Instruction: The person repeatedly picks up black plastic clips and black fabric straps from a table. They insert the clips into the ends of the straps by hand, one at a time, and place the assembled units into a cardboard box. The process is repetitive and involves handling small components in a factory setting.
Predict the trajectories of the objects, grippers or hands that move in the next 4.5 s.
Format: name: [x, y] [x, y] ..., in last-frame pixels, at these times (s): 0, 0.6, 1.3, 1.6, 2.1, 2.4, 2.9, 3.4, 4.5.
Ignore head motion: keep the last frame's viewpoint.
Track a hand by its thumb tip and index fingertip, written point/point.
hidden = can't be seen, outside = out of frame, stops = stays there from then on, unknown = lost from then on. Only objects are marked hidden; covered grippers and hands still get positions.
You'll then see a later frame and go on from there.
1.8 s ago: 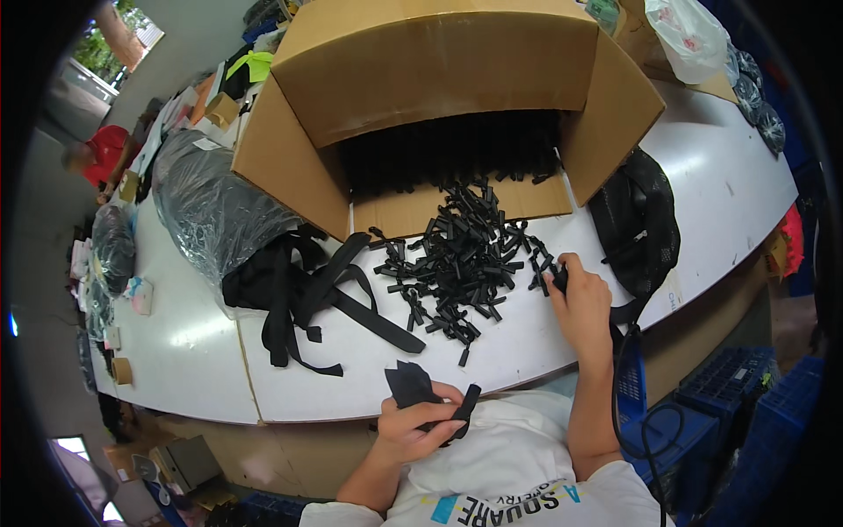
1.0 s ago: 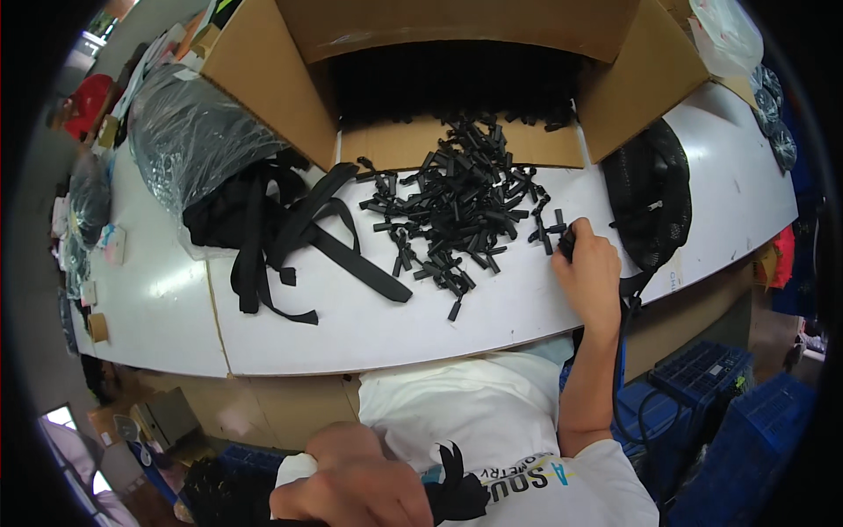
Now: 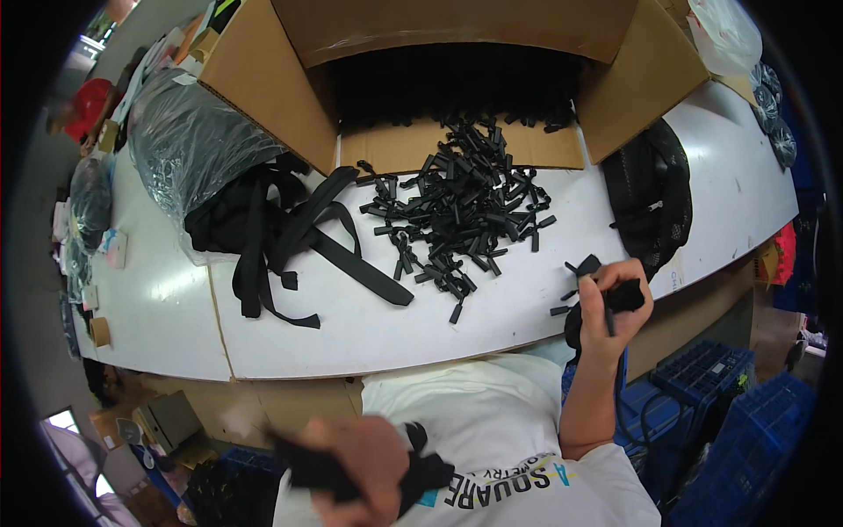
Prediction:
bundle of flat black fabric straps: [356, 472] [420, 329] [434, 336] [452, 349] [454, 349] [458, 355] [455, 354] [473, 355] [463, 364]
bundle of black straps with clips: [616, 298] [569, 357] [571, 353] [562, 341] [556, 342] [552, 345] [553, 348] [545, 353] [537, 365]
small black plastic clip: [573, 270] [502, 357] [502, 365] [513, 372] [509, 373] hidden hidden hidden hidden
left hand: [362, 522]/[369, 512] [476, 361]/[486, 350] [486, 362]/[496, 351] [481, 362]/[500, 356] [474, 368]/[496, 360] [474, 373]/[499, 362] [471, 375]/[493, 367] [478, 377]/[494, 369] [465, 383]/[476, 375]
right hand: [582, 284]/[599, 279] [524, 365]/[518, 349] [525, 364]/[524, 349] [526, 356]/[522, 352] [517, 357]/[517, 354] [513, 359]/[514, 357] [512, 365]/[513, 363] [507, 367]/[513, 363] [495, 377]/[504, 368]

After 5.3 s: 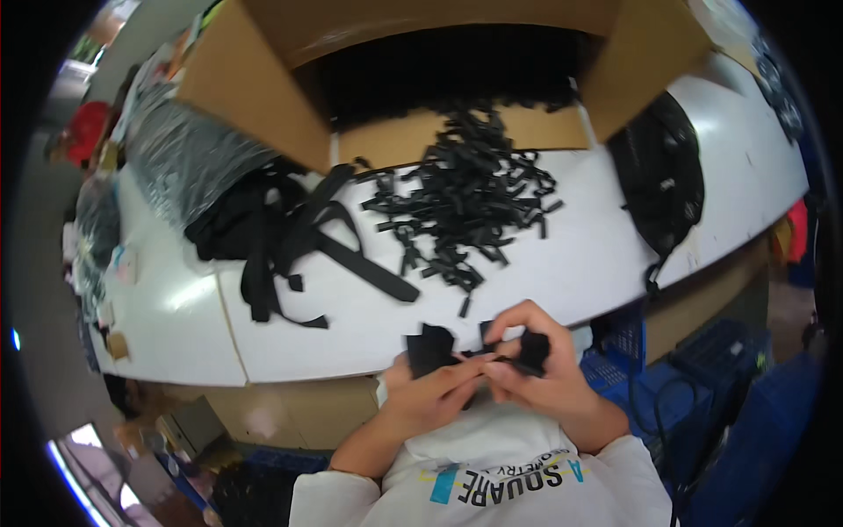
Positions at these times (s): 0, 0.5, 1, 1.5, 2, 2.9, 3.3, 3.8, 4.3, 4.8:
bundle of flat black fabric straps: [432, 353] [418, 337] [399, 342] [402, 353] [410, 368] [416, 364] [428, 364] [434, 368] [435, 366] [448, 347]
bundle of black straps with clips: [529, 353] [551, 339] [516, 369] [527, 388] [532, 390] [531, 389] [530, 392] [531, 392] [532, 397] [541, 379]
small black plastic clip: hidden [483, 361] [464, 337] [474, 350] [489, 367] [489, 351] [492, 372] [496, 366] [501, 360] [493, 359]
left hand: [479, 372]/[489, 359] [468, 367]/[463, 359] [465, 375]/[463, 368] [466, 379]/[466, 371] [468, 382]/[478, 376] [471, 383]/[477, 375] [475, 393]/[482, 381] [471, 390]/[482, 385] [476, 389]/[482, 380] [487, 382]/[485, 367]
right hand: [491, 369]/[500, 348] [498, 348]/[506, 335] [476, 370]/[479, 364] [485, 386]/[483, 373] [492, 395]/[497, 374] [491, 393]/[497, 377] [486, 399]/[499, 381] [489, 403]/[493, 383] [491, 393]/[496, 380] [496, 379]/[507, 366]

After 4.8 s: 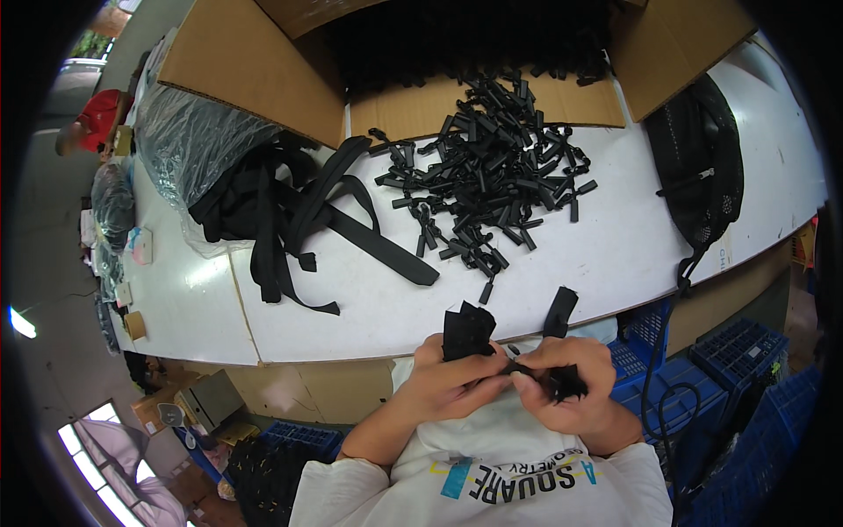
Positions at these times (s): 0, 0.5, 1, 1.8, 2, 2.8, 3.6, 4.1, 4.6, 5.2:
bundle of flat black fabric straps: [466, 336] [463, 330] [454, 340] [481, 349] [481, 344] [424, 326] [466, 328] [432, 320] [412, 312] [422, 312]
bundle of black straps with clips: [562, 379] [544, 370] [582, 392] [551, 334] [565, 318] [640, 278] [557, 371] [596, 264] [590, 222] [632, 270]
small black plastic clip: hidden hidden hidden hidden hidden hidden hidden hidden [582, 188] [580, 289]
left hand: [504, 376]/[504, 360] [502, 378]/[497, 364] [504, 381]/[510, 363] [512, 406]/[515, 393] [509, 405]/[511, 394] [459, 378]/[464, 367] [517, 394]/[493, 367] [479, 348]/[481, 344] [469, 340]/[462, 338] [478, 332]/[485, 320]
right hand: [514, 376]/[527, 363] [509, 373]/[526, 364] [531, 387]/[538, 376] [511, 333]/[507, 321] [524, 314]/[515, 318] [650, 268]/[676, 248] [518, 369]/[513, 373] [547, 264]/[554, 243] [572, 225]/[572, 208] [602, 264]/[596, 254]

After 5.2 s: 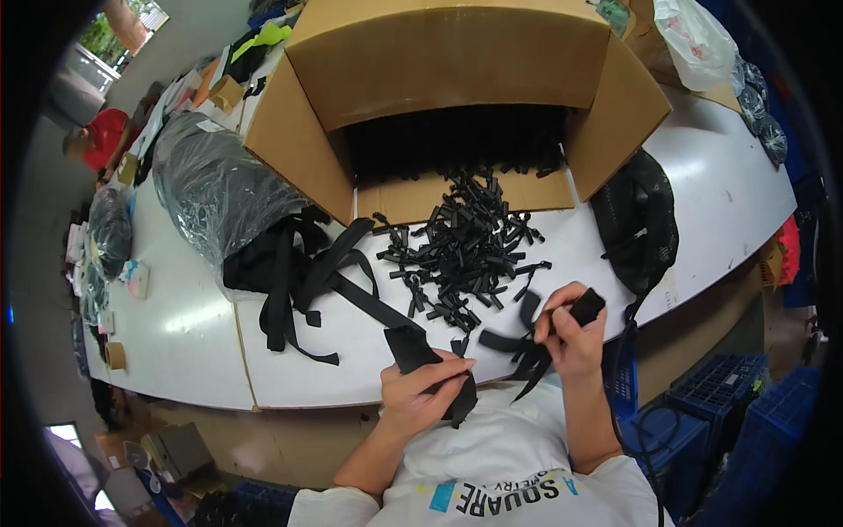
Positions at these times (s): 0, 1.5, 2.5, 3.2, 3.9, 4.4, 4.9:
bundle of flat black fabric straps: [416, 356] [450, 380] hidden hidden hidden hidden [420, 346]
bundle of black straps with clips: [577, 314] [533, 372] hidden [573, 307] [582, 322] [580, 324] [521, 378]
small black plastic clip: [537, 332] [495, 371] hidden hidden hidden hidden hidden
left hand: [460, 372]/[466, 359] [477, 378]/[489, 366] [445, 372]/[455, 363] [444, 353]/[447, 339] [454, 357]/[457, 347] [452, 359]/[456, 349] [461, 364]/[471, 357]
right hand: [553, 312]/[548, 306] [496, 375]/[503, 367] [476, 358]/[468, 357] [516, 369]/[509, 357] [522, 374]/[523, 365] [519, 389]/[515, 366] [498, 394]/[500, 358]

